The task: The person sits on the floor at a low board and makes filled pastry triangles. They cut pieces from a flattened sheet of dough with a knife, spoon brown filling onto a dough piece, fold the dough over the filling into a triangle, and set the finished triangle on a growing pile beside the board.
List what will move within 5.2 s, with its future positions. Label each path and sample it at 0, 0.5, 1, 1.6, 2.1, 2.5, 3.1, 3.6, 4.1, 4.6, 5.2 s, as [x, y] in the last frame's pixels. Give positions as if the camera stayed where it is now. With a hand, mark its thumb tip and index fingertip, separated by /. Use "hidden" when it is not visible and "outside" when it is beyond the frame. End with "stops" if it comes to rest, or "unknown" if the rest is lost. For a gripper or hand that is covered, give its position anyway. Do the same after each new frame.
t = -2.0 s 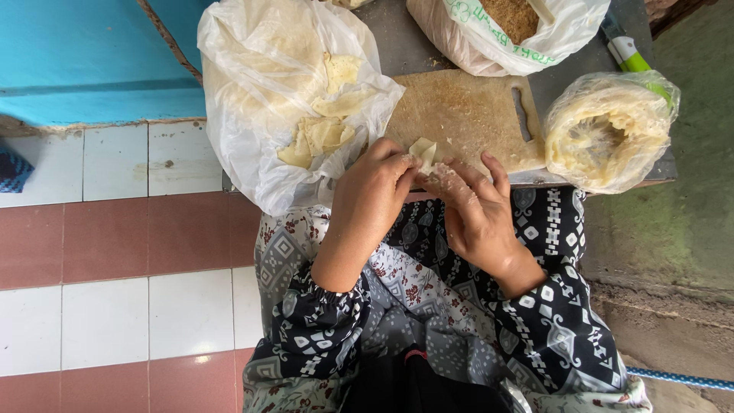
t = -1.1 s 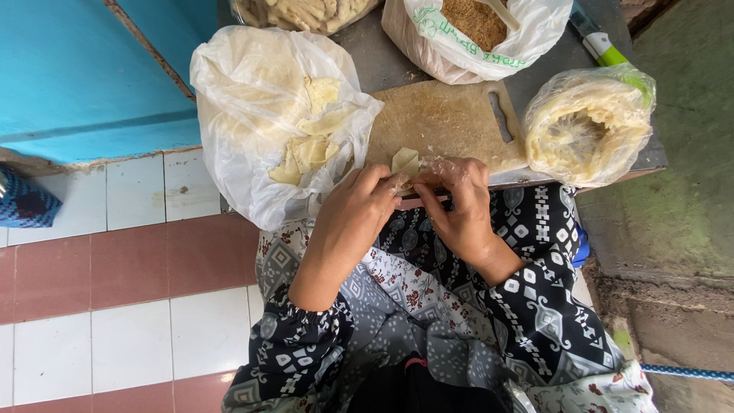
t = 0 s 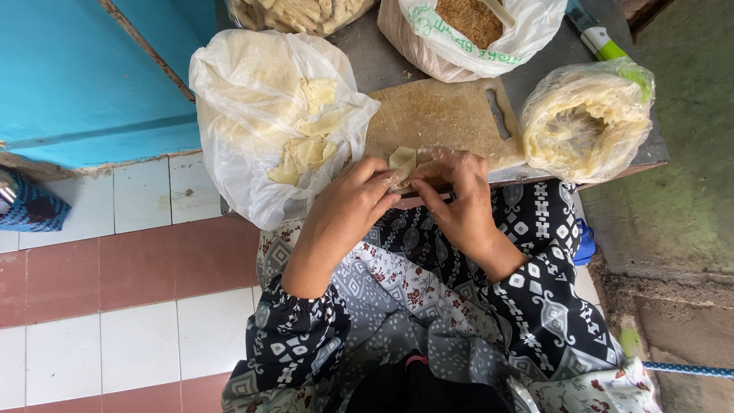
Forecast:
thin pale dough piece: [401, 165] [407, 165] [409, 164] [408, 161] [416, 162] [405, 162] [415, 159] [414, 163] [413, 167] [412, 171] [419, 159]
left hand: [398, 198]/[395, 176] [403, 178]/[397, 172] [404, 183]/[400, 172] [398, 158]/[395, 149] [405, 176]/[404, 166] [404, 175]/[407, 149] [407, 165]/[408, 134] [410, 165]/[413, 127] [409, 183]/[408, 161] [401, 187]/[405, 168] [358, 137]/[379, 77]
right hand: [417, 184]/[429, 154] [423, 173]/[439, 145] [427, 172]/[441, 145] [416, 175]/[429, 143] [424, 177]/[436, 140] [417, 174]/[427, 146] [417, 173]/[432, 137] [420, 172]/[430, 136] [422, 189]/[424, 159] [423, 181]/[442, 134] [435, 167]/[459, 107]

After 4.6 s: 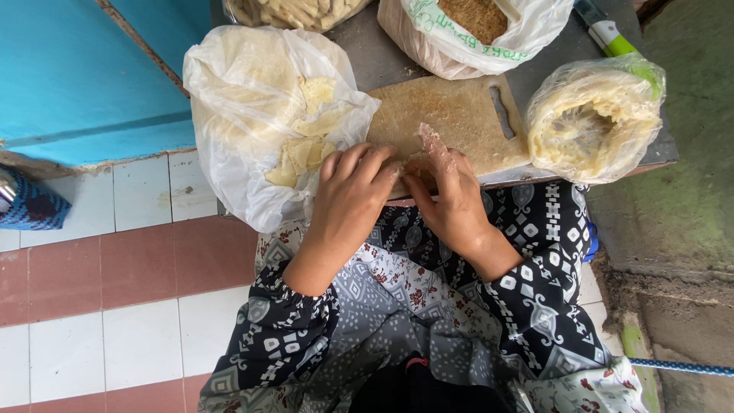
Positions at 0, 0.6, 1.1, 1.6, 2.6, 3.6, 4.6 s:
thin pale dough piece: [400, 166] [406, 155] [402, 110] hidden hidden hidden hidden
thin pale dough piece: hidden hidden hidden hidden [440, 146] [436, 137] [431, 133]
left hand: [390, 182]/[393, 164] [346, 134]/[364, 74] [189, 105]/[153, 80] [185, 89]/[158, 71] [428, 120]/[412, 135] [416, 133]/[405, 122] [410, 133]/[402, 125]
right hand: [412, 176]/[427, 129] [423, 163]/[442, 103] [385, 106]/[377, 30] [348, 7]/outside [464, 133]/[475, 83] [660, 108]/[634, 96] [482, 142]/[450, 105]

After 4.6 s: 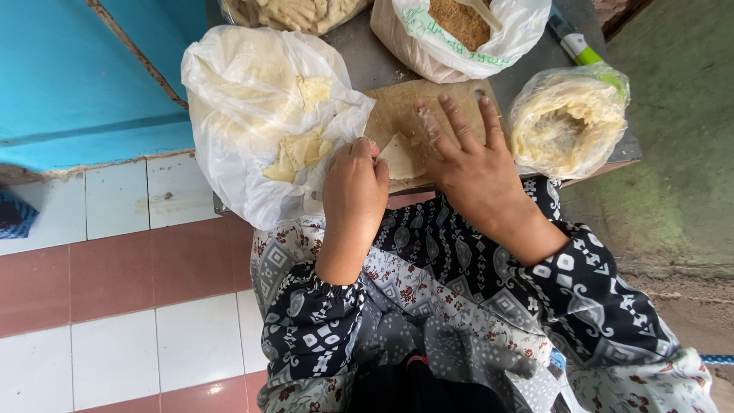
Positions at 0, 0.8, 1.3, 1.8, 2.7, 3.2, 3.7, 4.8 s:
pale plastic spoon: [481, 10] [481, 10] [469, 5] [477, 7] [417, 154] [435, 132] hidden [472, 15]
right hand: [438, 168]/[412, 137] [495, 39]/[509, 12] [502, 0]/[501, 3] [529, 4]/[523, 4] [469, 159]/[463, 155] [489, 131]/[483, 130] [500, 30]/[506, 23] [412, 173]/[401, 158]

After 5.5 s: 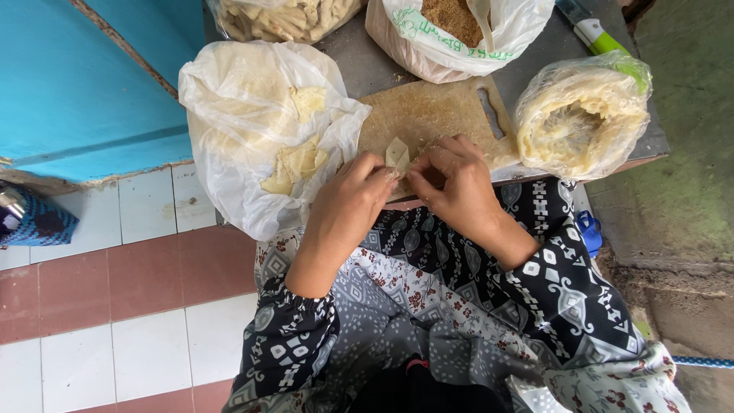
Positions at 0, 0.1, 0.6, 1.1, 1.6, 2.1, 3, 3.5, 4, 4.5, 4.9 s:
thin pale dough piece: [397, 158] [397, 158] [400, 159] [396, 154] [395, 154] [397, 156] [394, 141] [392, 132] hidden hidden hidden
left hand: [395, 184]/[390, 176] [393, 181]/[387, 178] [395, 164]/[389, 156] [391, 173]/[385, 165] [387, 152]/[381, 152] [390, 167]/[387, 158] [387, 156]/[383, 141] [378, 149]/[371, 104] [158, 108]/[139, 81] [128, 105]/[118, 93] [247, 103]/[240, 88]
right hand: [413, 176]/[420, 171] [414, 175]/[419, 169] [409, 172]/[410, 159] [407, 176]/[405, 160] [406, 178]/[404, 161] [410, 164]/[408, 142] [401, 160]/[403, 134] [407, 150]/[405, 87] [374, 60]/outside unknown

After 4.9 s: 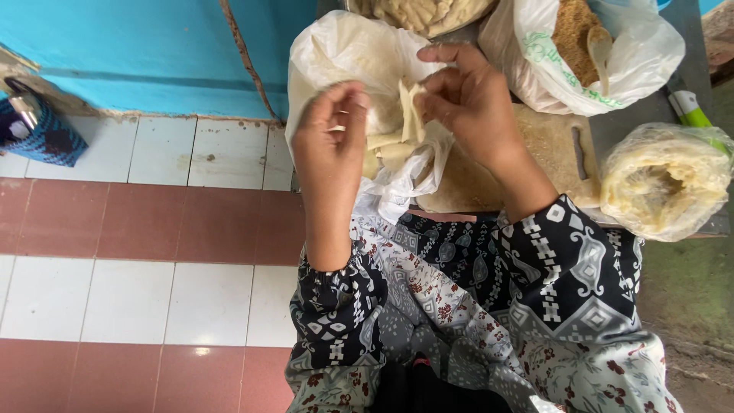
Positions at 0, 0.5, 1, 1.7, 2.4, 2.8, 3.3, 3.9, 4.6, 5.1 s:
pale plastic spoon: [600, 55] [600, 55] [600, 55] [600, 55] [600, 55] [600, 55] [600, 55] [600, 55] [600, 55] [573, 48]
thin pale dough piece: [411, 109] [437, 84] [405, 104] stops
thin pale dough piece: hidden hidden [393, 159] [492, 143] [498, 191] [502, 190] [499, 185] stops
left hand: [363, 97]/[358, 80] [375, 106]/[381, 96] [380, 111]/[382, 99] [462, 151]/[466, 143] [491, 225]/[497, 191] [495, 229]/[507, 187] [478, 187]/[472, 181] [469, 183]/[467, 170] [472, 177]/[467, 171] [468, 179]/[470, 163]
right hand: [419, 104]/[420, 62] [446, 85]/[447, 48] [405, 154]/[395, 107] [516, 149]/[528, 108] [557, 232]/[563, 217] [638, 214]/[634, 182] [648, 201]/[632, 187] [530, 195]/[514, 155] [604, 92]/[627, 69] [602, 60]/[596, 55]

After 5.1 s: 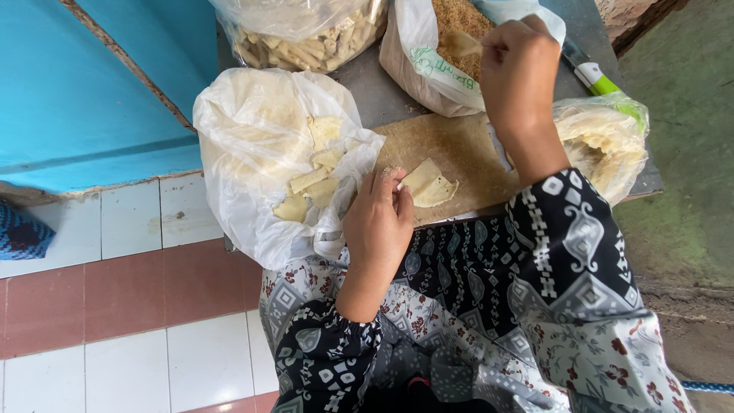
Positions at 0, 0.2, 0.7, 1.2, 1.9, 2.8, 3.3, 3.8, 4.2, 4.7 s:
pale plastic spoon: [468, 45] [464, 45] [487, 48] [464, 160] [435, 196] hidden hidden [467, 71] stops
thin pale dough piece: [428, 185] [427, 185] [426, 186] [425, 186] [422, 185] [422, 188] [415, 184] stops
left hand: [403, 188]/[400, 173] [404, 189]/[399, 174] [401, 190]/[397, 173] [400, 189]/[394, 171] [401, 190]/[393, 168] [407, 196]/[405, 186] [408, 200]/[405, 190] [408, 200]/[401, 180] [409, 206]/[409, 195] [404, 220]/[406, 199]
right hand: [499, 49]/[492, 46] [489, 41]/[485, 37] [527, 42]/[524, 48] [511, 160]/[509, 159] [473, 209]/[476, 208] [495, 63]/[498, 61] [436, 185]/[460, 186] [434, 190]/[424, 183] [441, 210]/[431, 192] [425, 208]/[426, 200]

